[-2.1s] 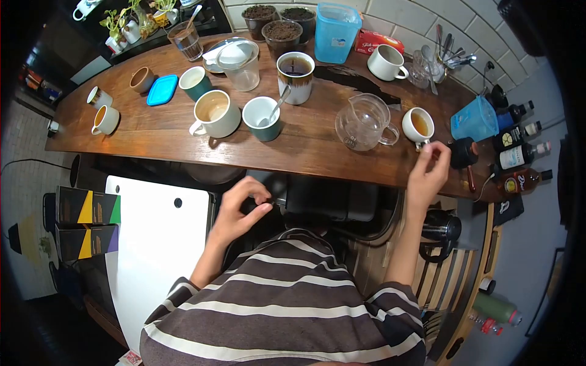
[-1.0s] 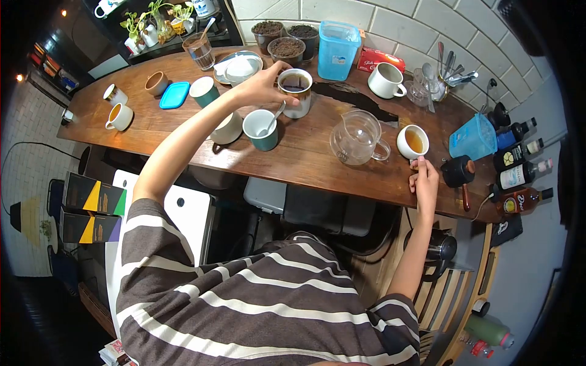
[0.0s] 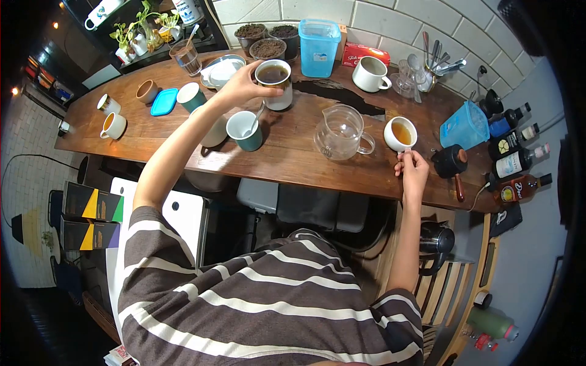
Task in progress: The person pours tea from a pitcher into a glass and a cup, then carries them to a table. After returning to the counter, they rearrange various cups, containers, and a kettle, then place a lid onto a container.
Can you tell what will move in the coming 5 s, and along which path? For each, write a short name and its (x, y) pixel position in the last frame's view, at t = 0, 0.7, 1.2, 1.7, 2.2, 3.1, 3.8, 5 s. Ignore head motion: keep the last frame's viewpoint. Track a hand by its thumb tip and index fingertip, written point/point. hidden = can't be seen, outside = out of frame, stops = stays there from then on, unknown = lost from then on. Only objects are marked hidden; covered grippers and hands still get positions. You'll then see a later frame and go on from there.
tall white and gold mug: (275, 84) (258, 62) (206, 83) (156, 209) (176, 336) outside outside hidden
round white teacup: (400, 134) (406, 126) (373, 132) (290, 180) (222, 283) outside outside outside
left hand: (281, 91)/(274, 68) (268, 66)/(263, 41) (225, 87)/(222, 51) (188, 218)/(165, 169) (200, 336)/(167, 315) outside outside unknown
right hand: (406, 146)/(399, 155) (416, 145)/(408, 155) (394, 158)/(386, 171) (317, 199)/(318, 207) (246, 289)/(255, 292) outside outside outside

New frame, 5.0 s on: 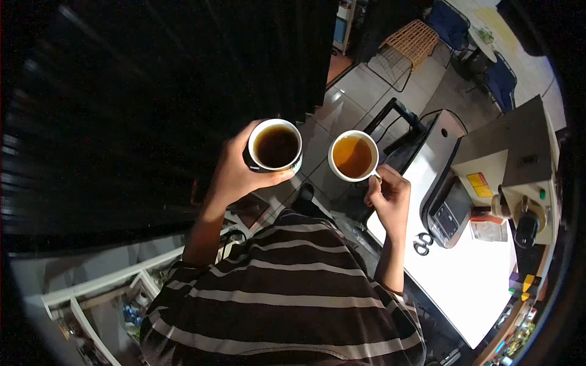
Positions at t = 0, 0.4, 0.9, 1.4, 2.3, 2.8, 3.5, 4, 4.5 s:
tall white and gold mug: (275, 146) (324, 34) (358, 3) outside (446, 7) (466, 17) (500, 37) stops
round white teacup: (353, 156) (367, 90) (387, 61) (403, 45) (449, 40) (470, 49) (502, 59) (505, 53) (504, 49)
left hand: (292, 171)/(281, 129) (324, 72)/(320, 42) (354, 29)/(358, 11) (377, 14)/(382, 4) (440, 17)/(444, 12) (461, 25)/(464, 22) (498, 43)/(498, 40) (501, 42)/(501, 38) (500, 39)/(498, 35)
right hand: (369, 180)/(372, 180) (382, 104)/(385, 106) (395, 67)/(397, 70) (405, 47)/(406, 49) (452, 41)/(454, 43) (471, 48)/(471, 50) (505, 61)/(505, 62) (508, 55)/(508, 56) (507, 50)/(507, 51)

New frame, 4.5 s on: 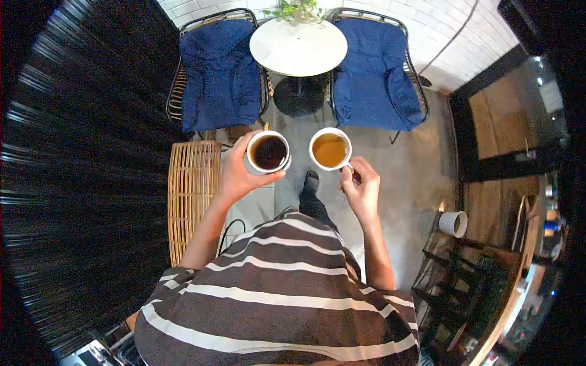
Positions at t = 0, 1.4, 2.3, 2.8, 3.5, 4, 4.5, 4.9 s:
tall white and gold mug: (267, 153) (285, 33) (287, 34) (293, 35) hidden hidden hidden hidden
round white teacup: (330, 149) (307, 49) (306, 47) (305, 47) (305, 47) hidden hidden hidden
left hand: (282, 171)/(267, 134) (290, 45)/(283, 37) (291, 46)/(284, 37) (292, 54)/(291, 55) (377, 229)/(359, 224) (368, 331)/(361, 323) outside outside
right hand: (343, 169)/(344, 167) (312, 50)/(311, 53) (310, 49)/(313, 49) (327, 70)/(328, 73) (312, 274)/(312, 266) (305, 347)/(309, 340) outside outside

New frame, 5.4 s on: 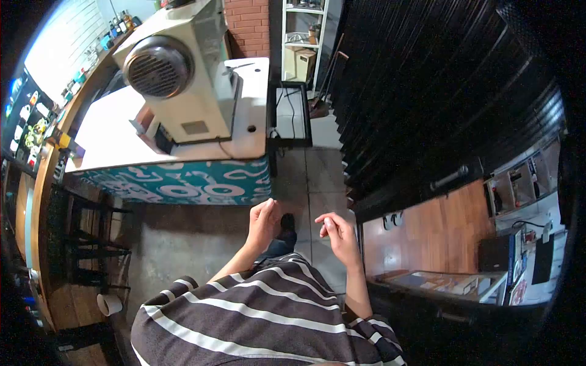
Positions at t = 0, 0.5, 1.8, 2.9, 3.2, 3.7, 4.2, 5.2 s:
left hand: (270, 197)/(272, 215) (297, 100)/(300, 113) (277, 41)/(286, 46) (226, 17)/(234, 20) (194, 22)/(201, 23) (150, 35)/(156, 36) (124, 46)/(128, 47) (102, 59)/(105, 59)
right hand: (326, 217)/(318, 220) (346, 78)/(341, 86) (290, 19)/(291, 23) (235, 9)/(237, 12) (204, 19)/(205, 21) (161, 29)/(162, 31) (139, 35)/(140, 37) (141, 24)/(142, 23)

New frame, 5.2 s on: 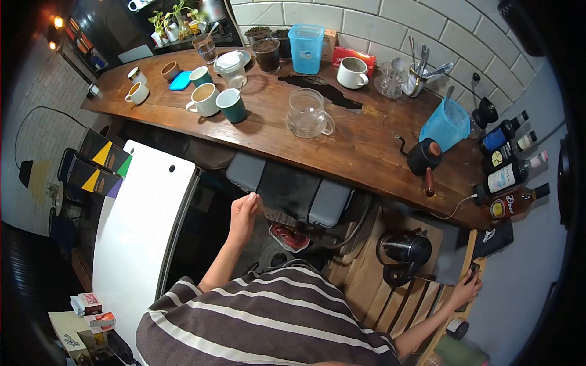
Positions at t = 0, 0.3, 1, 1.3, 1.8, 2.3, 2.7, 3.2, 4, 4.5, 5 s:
blue plastic container: (445, 124) (445, 124) (445, 124) (445, 124) (445, 124) (445, 124) (445, 124) (445, 124) (445, 124) (449, 128) (455, 105)
left hand: (254, 191)/(249, 210) (265, 183)/(260, 204) (318, 199)/(305, 212) (370, 248)/(369, 236) (403, 259)/(415, 233) (403, 258)/(414, 233) (404, 258)/(414, 231) (402, 257)/(413, 231) (379, 262)/(386, 248) (315, 246)/(316, 241) (310, 249)/(310, 244)
right hand: (470, 267)/(477, 267) (468, 281)/(475, 271) (438, 255)/(442, 248) (419, 257)/(427, 245) (420, 258)/(430, 250) (421, 258)/(430, 252) (420, 261)/(431, 257) (416, 250)/(433, 239) (444, 227)/(453, 220) (449, 138)/(460, 119) (455, 103)/(470, 100)

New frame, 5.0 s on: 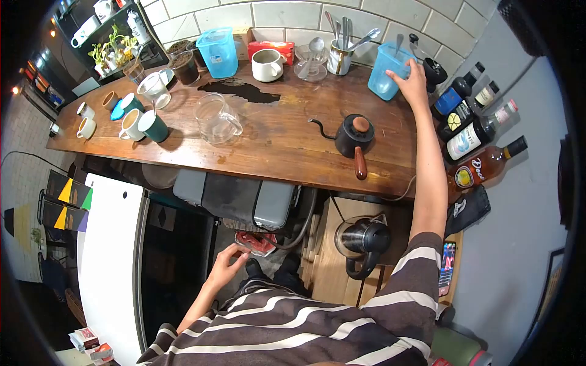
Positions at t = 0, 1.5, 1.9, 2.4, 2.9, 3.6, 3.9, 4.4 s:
black gooseneck kettle with wooden handle: (354, 135) (360, 132) (385, 114) (380, 116) stops
left hand: (247, 254)/(249, 250) (214, 225)/(216, 223) (212, 225)/(215, 224) (216, 228)/(218, 228) (238, 224)/(240, 226) (201, 196)/(199, 201) (175, 195)/(172, 197) (167, 211)/(165, 211)
right hand: (387, 70)/(405, 63) (360, 143)/(367, 156) (386, 120)/(393, 137) (383, 122)/(391, 137) (420, 236)/(419, 240) (335, 238)/(338, 237) (227, 162)/(233, 147) (228, 116)/(235, 127)

